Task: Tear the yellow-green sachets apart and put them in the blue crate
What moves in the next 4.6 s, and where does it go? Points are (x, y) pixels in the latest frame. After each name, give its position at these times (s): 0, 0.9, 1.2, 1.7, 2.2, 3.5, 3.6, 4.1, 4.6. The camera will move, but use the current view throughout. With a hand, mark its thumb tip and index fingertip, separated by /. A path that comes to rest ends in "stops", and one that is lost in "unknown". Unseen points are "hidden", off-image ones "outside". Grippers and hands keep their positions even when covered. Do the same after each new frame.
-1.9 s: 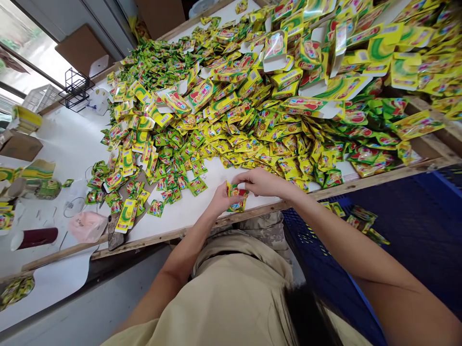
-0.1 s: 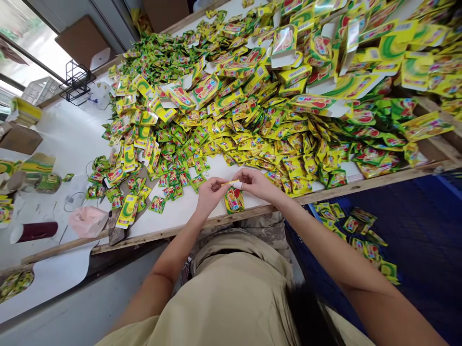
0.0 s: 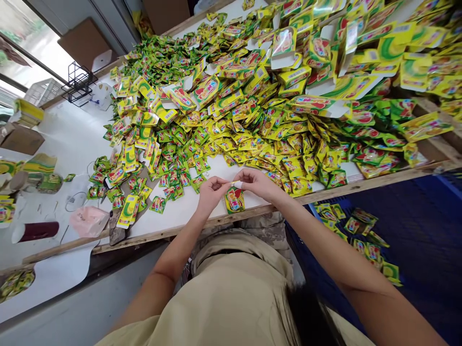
small yellow-green carton: (234, 198) (233, 193) (269, 203) hidden hidden hidden hidden hidden hidden
bunch of yellow-green sachets: hidden hidden hidden hidden (212, 190) (238, 184) (238, 185) (233, 184) (237, 178)
left hand: (233, 185)/(230, 185) (231, 186)/(226, 181) (228, 185)/(223, 177) (166, 182)/(154, 177) (145, 189)/(134, 185) (213, 158)/(209, 157) (208, 162)/(202, 158) (212, 167)/(207, 170) (200, 165)/(199, 158)
right hand: (233, 186)/(234, 183) (234, 195)/(232, 180) (271, 206)/(262, 198) (238, 197)/(228, 194) (220, 190)/(210, 182) (237, 185)/(242, 185) (236, 185)/(242, 186) (234, 183)/(236, 181) (239, 177)/(243, 175)

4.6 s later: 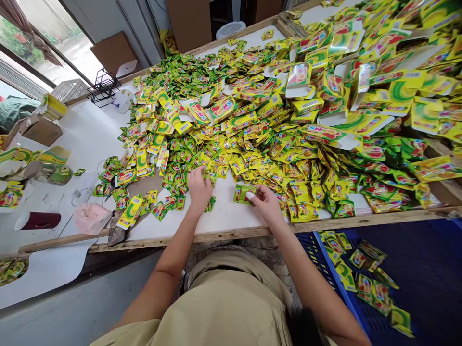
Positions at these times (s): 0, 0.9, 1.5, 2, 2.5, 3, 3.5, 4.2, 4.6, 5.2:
small yellow-green carton: hidden hidden hidden hidden hidden (163, 157) (161, 156) (183, 163) (241, 206) (247, 210)
bunch of yellow-green sachets: (244, 194) (247, 191) (243, 191) (240, 193) (240, 204) (245, 205) (251, 208) (265, 198) (277, 190) (259, 196)
left hand: (208, 176)/(209, 169) (238, 181)/(223, 190) (237, 192)/(234, 198) (245, 198)/(236, 190) (240, 208)/(238, 201) (247, 210)/(241, 204) (169, 166)/(161, 160) (184, 167)/(178, 164) (241, 202)/(241, 197) (241, 206)/(244, 201)
right hand: (246, 193)/(251, 192) (252, 191)/(255, 188) (249, 190)/(255, 188) (246, 193)/(252, 193) (240, 206)/(243, 203) (239, 210)/(242, 206) (245, 212)/(245, 204) (257, 198)/(259, 194) (270, 188)/(271, 179) (257, 203)/(253, 196)

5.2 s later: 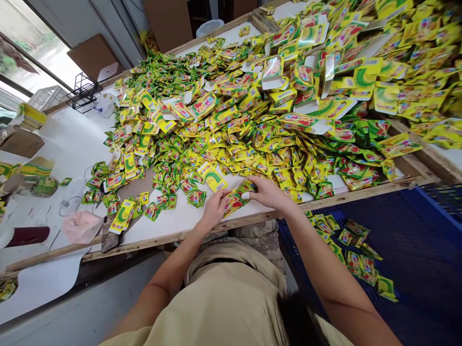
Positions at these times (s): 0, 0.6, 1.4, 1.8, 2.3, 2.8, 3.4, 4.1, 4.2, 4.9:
bunch of yellow-green sachets: (246, 187) (242, 179) (235, 191) hidden hidden hidden hidden hidden hidden hidden
left hand: (230, 199)/(232, 194) (231, 191)/(232, 188) (245, 200)/(239, 192) (245, 200)/(239, 194) (247, 200)/(238, 194) (247, 203)/(242, 197) (245, 200)/(241, 191) (234, 191)/(236, 187) (232, 193)/(231, 188) (230, 190)/(228, 189)
right hand: (244, 194)/(241, 187) (243, 183)/(246, 184) (246, 187)/(235, 187) (246, 186)/(235, 187) (238, 196)/(239, 197) (247, 186)/(237, 188) (246, 191)/(238, 194) (239, 193)/(240, 188) (236, 191)/(239, 188) (234, 190)/(235, 188)

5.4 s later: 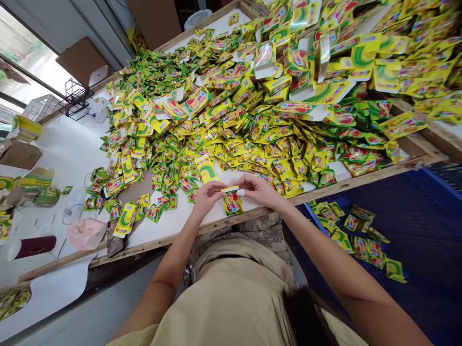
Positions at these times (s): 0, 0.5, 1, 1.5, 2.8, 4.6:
small yellow-green carton: (206, 170) (206, 170) (206, 170) (206, 170) (206, 170) (232, 195)
bunch of yellow-green sachets: hidden hidden hidden (265, 182) (230, 189) hidden
left hand: (227, 194)/(226, 188) (226, 197)/(223, 197) (200, 193)/(195, 191) (202, 193)/(198, 190) (231, 192)/(222, 183) (236, 192)/(237, 182)
right hand: (236, 194)/(236, 189) (234, 194)/(231, 192) (333, 191)/(333, 189) (274, 180)/(264, 175) (232, 190)/(240, 189) unknown

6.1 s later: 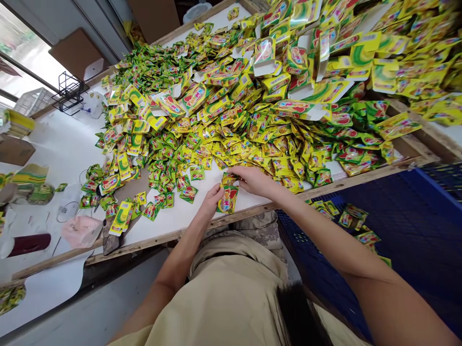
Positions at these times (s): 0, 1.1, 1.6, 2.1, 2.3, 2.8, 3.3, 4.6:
left hand: (226, 190)/(230, 184) (232, 197)/(230, 187) (232, 197)/(231, 188) (231, 197)/(229, 189) (233, 201)/(229, 192) (221, 183)/(230, 181) (227, 190)/(229, 186) (225, 192)/(222, 189)
right hand: (241, 179)/(224, 173) (234, 182)/(226, 185) (236, 183)/(224, 186) (238, 188)/(225, 190) (237, 192)/(223, 193) (230, 187)/(234, 183) (227, 191)/(229, 184) (230, 192)/(228, 190)

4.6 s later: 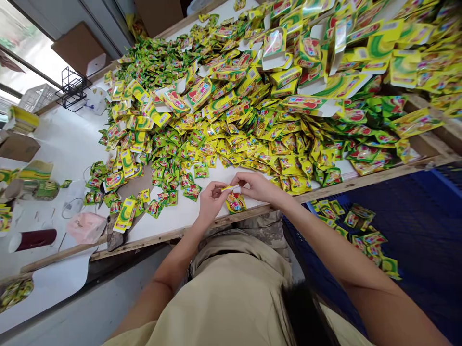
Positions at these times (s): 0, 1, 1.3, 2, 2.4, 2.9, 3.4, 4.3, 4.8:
bunch of yellow-green sachets: hidden hidden hidden (212, 170) (210, 174) (212, 174) (214, 173) (217, 176) (228, 182)
left hand: (230, 190)/(227, 187) (229, 195)/(227, 186) (198, 178)/(194, 172) (198, 172)/(199, 167) (202, 170)/(207, 167) (214, 176)/(209, 165) (209, 171)/(205, 166) (217, 175)/(208, 175) (229, 183)/(222, 188)
right hand: (235, 190)/(233, 188) (249, 188)/(246, 186) (304, 191)/(295, 186) (221, 171)/(215, 170) (210, 179)/(217, 174) (215, 182)/(225, 179) (218, 179)/(227, 178) (219, 183)/(228, 182) (228, 187)/(216, 181)

